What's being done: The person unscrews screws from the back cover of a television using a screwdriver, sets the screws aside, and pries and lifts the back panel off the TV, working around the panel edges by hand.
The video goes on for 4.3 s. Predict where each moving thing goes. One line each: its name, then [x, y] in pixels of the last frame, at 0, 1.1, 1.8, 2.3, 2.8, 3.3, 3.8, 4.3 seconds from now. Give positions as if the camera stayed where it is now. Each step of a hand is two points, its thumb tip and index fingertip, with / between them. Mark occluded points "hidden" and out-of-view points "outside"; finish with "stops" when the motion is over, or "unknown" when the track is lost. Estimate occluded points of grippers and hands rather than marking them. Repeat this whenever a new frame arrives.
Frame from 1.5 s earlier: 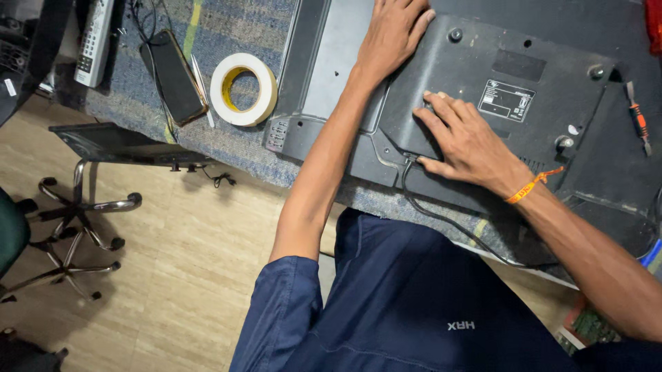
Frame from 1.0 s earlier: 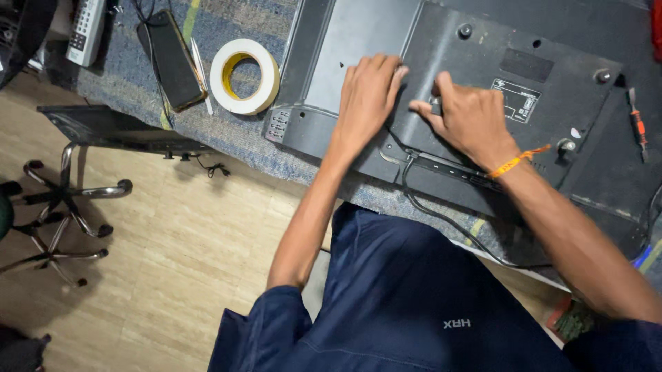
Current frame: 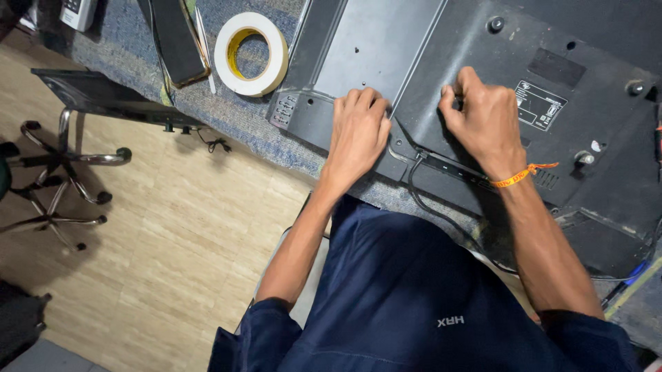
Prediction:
dark grey TV back cover with label: [528, 110] [513, 114] [519, 112] [529, 117] stops
left hand: [388, 116]/[388, 106] [389, 125]/[380, 115] [381, 104]/[379, 107] [396, 107]/[381, 114] [400, 108]/[388, 113] [398, 112]/[386, 111] [414, 126]/[397, 114] [425, 166]/[412, 160]
right hand: [445, 87]/[460, 96] [440, 91]/[454, 87] [442, 85]/[459, 83] [432, 121]/[462, 92] [437, 167]/[457, 107] [436, 170]/[456, 121] [430, 167]/[452, 112] [434, 164]/[457, 112]

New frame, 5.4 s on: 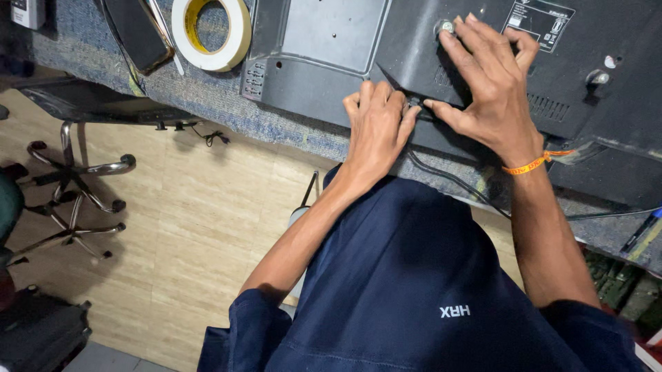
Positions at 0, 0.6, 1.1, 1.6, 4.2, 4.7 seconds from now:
right hand: [432, 107]/[446, 41] [431, 108]/[445, 42] [428, 100]/[444, 33] [432, 62]/[444, 25] unknown

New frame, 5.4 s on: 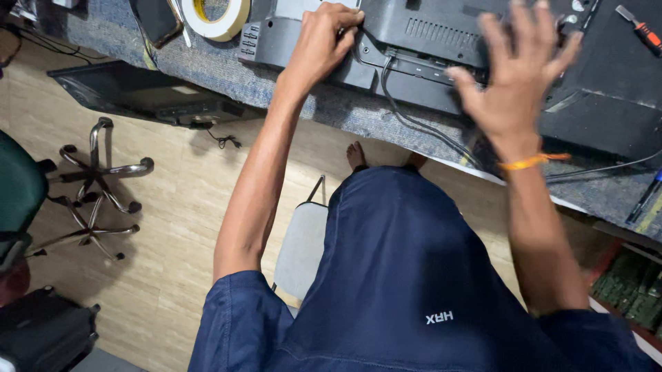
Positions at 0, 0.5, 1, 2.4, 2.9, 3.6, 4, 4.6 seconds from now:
dark grey TV back cover with label: [471, 26] [471, 33] [471, 32] outside outside outside outside outside
left hand: [353, 31]/[360, 16] [369, 61]/outside [366, 49]/outside [371, 60]/outside [372, 2]/outside outside [375, 6]/outside outside
right hand: [459, 71]/[494, 21] [406, 80]/[429, 22] [403, 80]/[421, 23] [380, 15]/outside outside outside [384, 9]/outside outside

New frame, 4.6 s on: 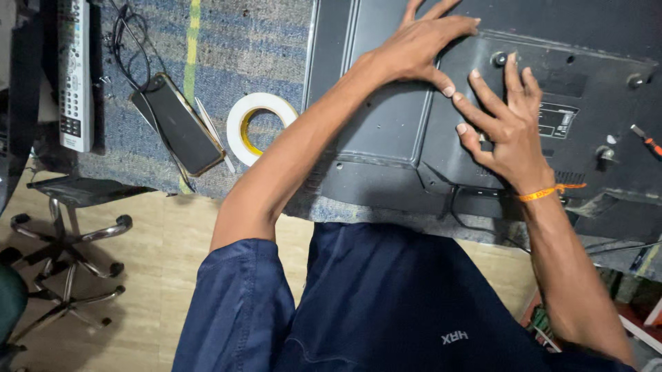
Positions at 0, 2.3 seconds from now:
dark grey TV back cover with label: [536, 126] [525, 138]
left hand: [447, 96]/[472, 30] [451, 113]/[464, 66]
right hand: [460, 128]/[453, 101] [437, 182]/[446, 180]

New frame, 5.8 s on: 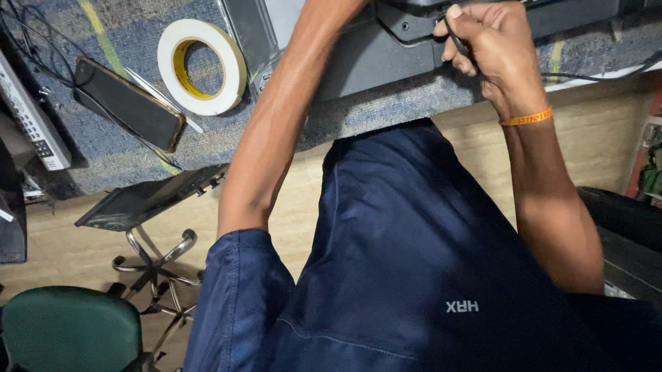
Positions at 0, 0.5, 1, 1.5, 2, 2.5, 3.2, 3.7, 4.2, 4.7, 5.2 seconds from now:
black power cord: [460, 46] [541, 73] [500, 69] stops
right hand: [450, 8]/[440, 32] [448, 8]/[444, 36] [514, 28]/[519, 50] outside outside outside outside [465, 67]/[474, 3] [463, 69]/[467, 13] outside outside

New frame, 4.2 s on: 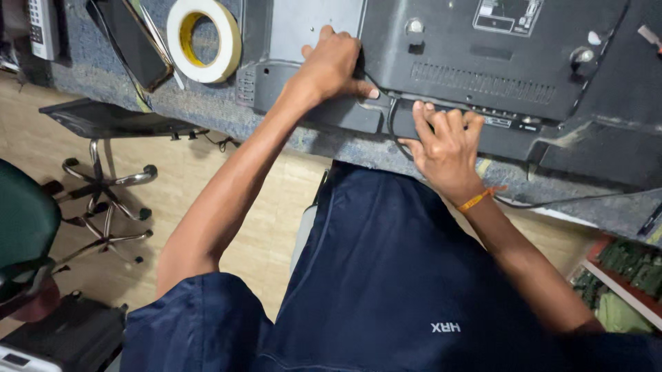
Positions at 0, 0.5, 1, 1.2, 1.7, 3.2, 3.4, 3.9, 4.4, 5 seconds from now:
dark grey TV back cover with label: [491, 33] [494, 19] [491, 18] [488, 18] outside outside outside [479, 13] [486, 25] [482, 20]
left hand: [370, 99]/[351, 60] [376, 94]/[351, 65] [332, 35]/[319, 33] [333, 21]/[322, 16] [378, 84]/[370, 45] [333, 61]/[338, 44] [359, 64]/[357, 43] outside outside outside
right hand: [404, 145]/[416, 105] [397, 90]/[405, 51] [367, 61]/[376, 4] [366, 23]/outside outside [347, 25]/outside [343, 11]/outside [406, 50]/[429, 9] [381, 78]/[402, 49] [380, 56]/[412, 21]

